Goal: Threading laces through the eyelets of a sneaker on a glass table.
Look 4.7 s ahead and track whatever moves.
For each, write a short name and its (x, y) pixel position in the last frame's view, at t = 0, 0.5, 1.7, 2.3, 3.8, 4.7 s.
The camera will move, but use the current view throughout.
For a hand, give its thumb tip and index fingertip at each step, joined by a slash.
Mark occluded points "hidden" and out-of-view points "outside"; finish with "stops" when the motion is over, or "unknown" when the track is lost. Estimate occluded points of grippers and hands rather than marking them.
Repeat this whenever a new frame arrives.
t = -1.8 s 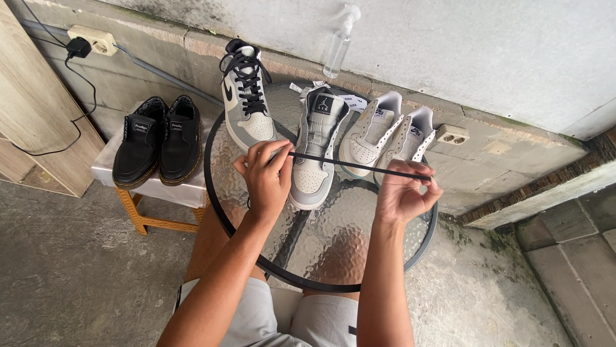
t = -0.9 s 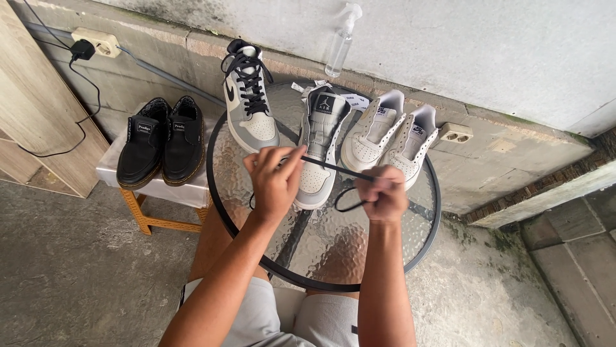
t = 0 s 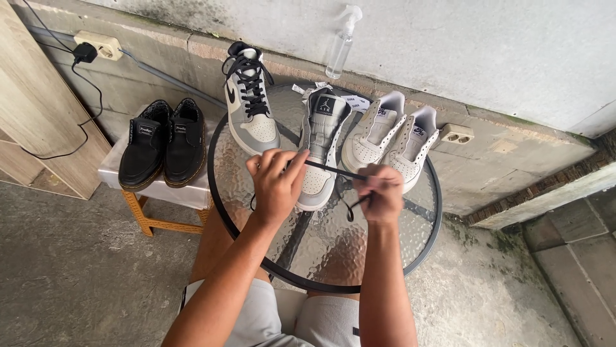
black shoelace: (339, 172) (323, 176) (349, 165) (341, 179) (333, 213) (333, 211)
left hand: (301, 158)/(308, 151) (315, 167)/(324, 159) (278, 149)/(282, 142) (295, 156)/(294, 145) (311, 161)/(304, 152) (310, 161)/(303, 155)
right hand: (368, 178)/(374, 191) (319, 173)/(318, 181) (411, 179)/(405, 185) (364, 159)/(354, 175) (381, 153)/(379, 149) (360, 160)/(362, 158)

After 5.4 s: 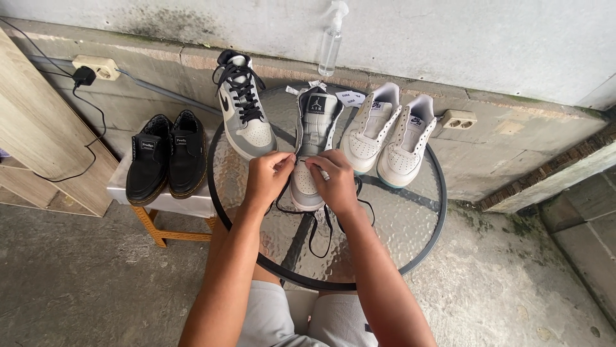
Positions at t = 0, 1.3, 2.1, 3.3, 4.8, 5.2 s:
black shoelace: (322, 212) (315, 214) (314, 215) (316, 215) (286, 186) (288, 182)
left hand: (294, 158)/(299, 156) (291, 160)/(292, 160) (300, 155)/(284, 146) (296, 156)/(293, 156) (264, 144)/(266, 146) (261, 140)/(260, 144)

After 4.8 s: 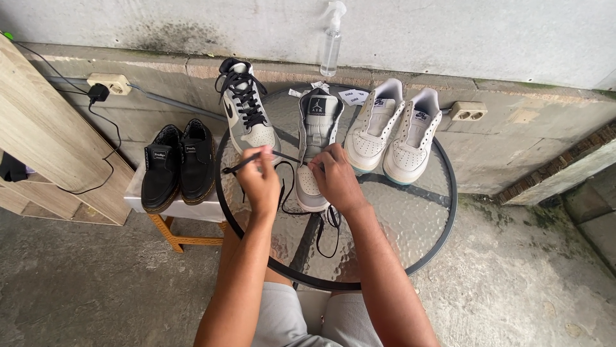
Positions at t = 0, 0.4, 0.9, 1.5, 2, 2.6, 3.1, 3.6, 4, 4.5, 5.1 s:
black shoelace: (291, 188) (291, 184) (280, 162) (306, 180) (309, 213) (331, 211) (336, 212) stops
left hand: (267, 148)/(269, 149) (262, 144)/(262, 148) (257, 143)/(257, 146) (267, 145)/(272, 145) (265, 147)/(277, 149) (314, 177)/(312, 175) (323, 173)/(321, 164) (322, 174)/(316, 148) (303, 153)/(306, 152) (319, 161)/(314, 162) (323, 160)/(314, 165)
right hand: (310, 165)/(316, 165) (302, 162)/(308, 164) (281, 193)/(283, 192) (331, 158)/(322, 159) (449, 163)/(436, 166) (373, 134)/(378, 120) (339, 164)/(334, 143) (329, 160)/(320, 156) (324, 163)/(322, 159) (324, 171)/(329, 165) (327, 169)/(332, 167)

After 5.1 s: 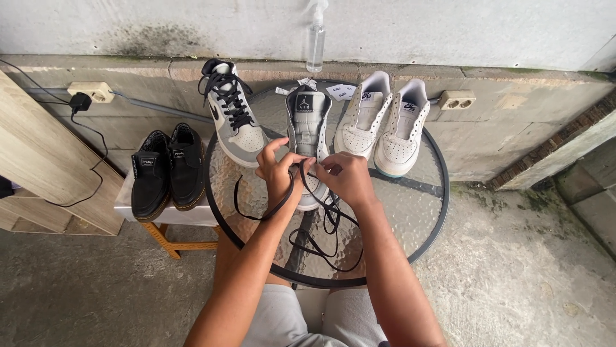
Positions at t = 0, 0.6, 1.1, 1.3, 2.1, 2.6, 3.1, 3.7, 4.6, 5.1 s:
black shoelace: (329, 209) (330, 207) (331, 207) (332, 207) (331, 207) (330, 205) (322, 195) stops
left hand: (313, 158)/(304, 163) (317, 158)/(308, 164) (317, 164)/(313, 165) (317, 162)/(313, 163) (319, 164)/(315, 161) (320, 160)/(315, 161) (318, 162)/(313, 161) (303, 149)/(302, 153) (318, 164)/(311, 161) (299, 162)/(302, 156)
right hand: (317, 167)/(322, 165) (327, 164)/(326, 164) (327, 165)/(325, 163) (326, 165)/(326, 163) (331, 165)/(325, 162) (344, 152)/(341, 152) (397, 136)/(390, 135) (359, 131)/(344, 141) (358, 149)/(353, 155) (348, 164)/(356, 174)

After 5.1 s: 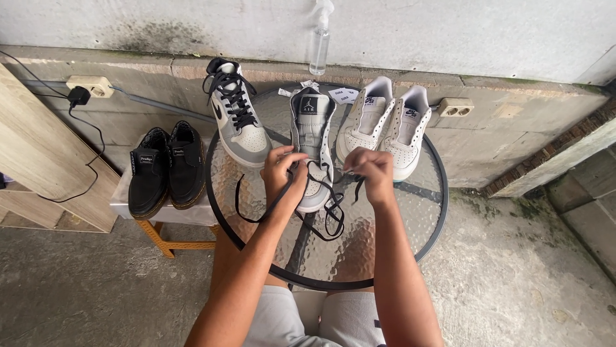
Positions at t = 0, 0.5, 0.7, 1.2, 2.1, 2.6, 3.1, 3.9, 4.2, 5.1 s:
black shoelace: (327, 195) (327, 192) (327, 193) (325, 191) (323, 177) (321, 178) (316, 176) (324, 174) (328, 173) (330, 167)
left hand: (303, 164)/(307, 158) (295, 157)/(292, 160) (291, 155)/(288, 162) (293, 152)/(282, 155) (279, 154)/(282, 159) (315, 43)/(304, 92) outside outside outside outside
right hand: (352, 167)/(360, 177) (323, 161)/(330, 171) (328, 163)/(327, 167) (340, 152)/(333, 167) (370, 152)/(366, 172) (393, 120)/(366, 102) outside outside outside outside

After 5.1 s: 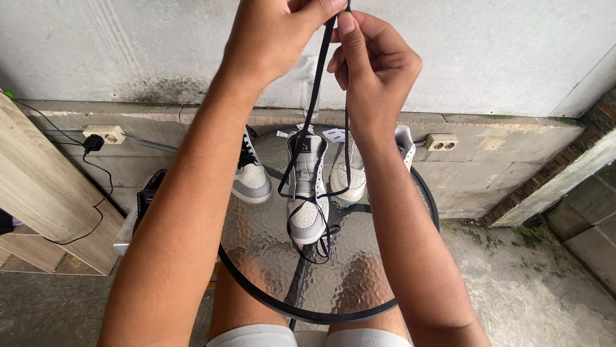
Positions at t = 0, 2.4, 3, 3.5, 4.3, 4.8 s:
black shoelace: (318, 197) (319, 195) (312, 173) (308, 170) (315, 157) (315, 160)
left hand: outside/(311, 13) (339, 12)/(320, 6) (309, 51)/(293, 50) (247, 131)/(237, 134) (350, 2)/(336, 16) (350, 39)/(349, 54)
right hand: (348, 20)/(337, 20) (331, 40)/(325, 42) (285, 215)/(285, 184) (285, 216)/(286, 185) (340, 173)/(312, 129) (316, 126)/(298, 134)

